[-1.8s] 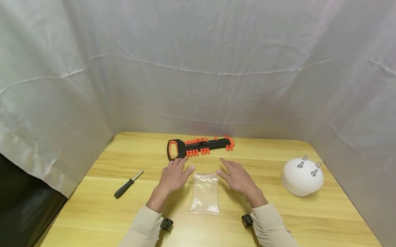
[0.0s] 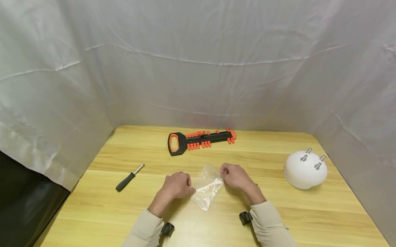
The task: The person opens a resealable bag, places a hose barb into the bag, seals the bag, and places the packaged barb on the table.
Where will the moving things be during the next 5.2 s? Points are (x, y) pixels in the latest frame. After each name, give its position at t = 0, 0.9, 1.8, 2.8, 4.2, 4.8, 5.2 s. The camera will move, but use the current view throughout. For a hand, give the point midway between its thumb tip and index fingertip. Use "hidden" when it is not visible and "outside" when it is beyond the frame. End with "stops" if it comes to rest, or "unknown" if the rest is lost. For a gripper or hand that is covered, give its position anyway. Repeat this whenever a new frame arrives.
clear resealable plastic bag: (207, 187) (207, 179) (209, 181) (208, 180) (215, 177) (217, 178) (218, 177)
left hand: (193, 189) (195, 166) (221, 178) (221, 180) (215, 174) (219, 174) (218, 173)

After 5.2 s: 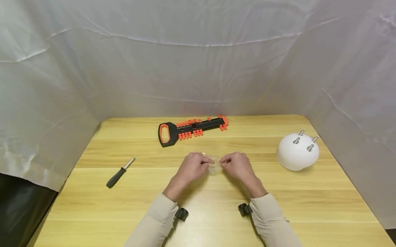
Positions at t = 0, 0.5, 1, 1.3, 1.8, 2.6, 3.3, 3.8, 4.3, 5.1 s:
left hand: (211, 163) (211, 166) (219, 163) (219, 162) (219, 162) (222, 166) (220, 165) stops
right hand: (222, 164) (223, 168) (223, 167) (223, 166) (223, 164) (224, 164) (224, 164) (236, 158) (248, 163) (252, 170)

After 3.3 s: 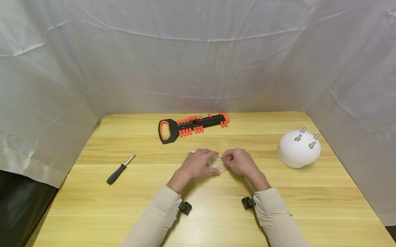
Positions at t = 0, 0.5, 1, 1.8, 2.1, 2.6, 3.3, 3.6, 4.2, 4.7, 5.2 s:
small dark screw: hidden hidden hidden (252, 168) (249, 164) (231, 161) (221, 165) (217, 166) stops
right hand: (225, 161) (237, 155) (249, 160) (253, 167) (250, 163) (232, 160) (219, 167) (224, 163) (241, 159) (247, 164) (247, 165)

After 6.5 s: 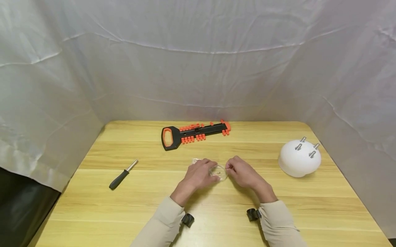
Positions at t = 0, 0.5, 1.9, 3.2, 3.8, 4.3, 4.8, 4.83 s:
small dark screw: (243, 174) (243, 174) (243, 174) (244, 174) (230, 170) (225, 171) (221, 172) (221, 172)
right hand: (228, 170) (224, 174) (248, 172) (247, 174) (231, 169) (224, 173) stops

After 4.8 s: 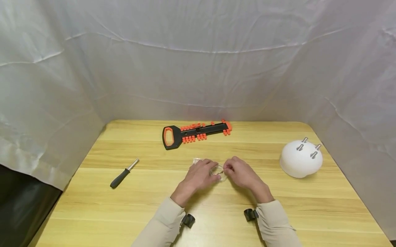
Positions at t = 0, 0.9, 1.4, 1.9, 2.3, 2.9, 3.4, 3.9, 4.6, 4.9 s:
small dark screw: (239, 168) (239, 168) (239, 169) (239, 169) (237, 169) (230, 168) (221, 173) stops
right hand: (226, 170) (241, 165) (240, 169) (240, 171) (239, 169) (231, 168) (224, 173) (225, 173) (241, 169) (245, 172)

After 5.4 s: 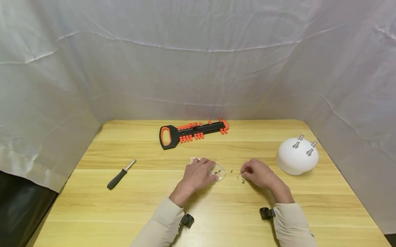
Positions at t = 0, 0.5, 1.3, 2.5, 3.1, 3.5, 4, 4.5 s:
small dark screw: (243, 178) (242, 175) (240, 173) (220, 172) stops
right hand: (243, 174) (244, 174) (243, 174) (222, 171) (225, 169) (231, 167) (238, 168) (241, 175)

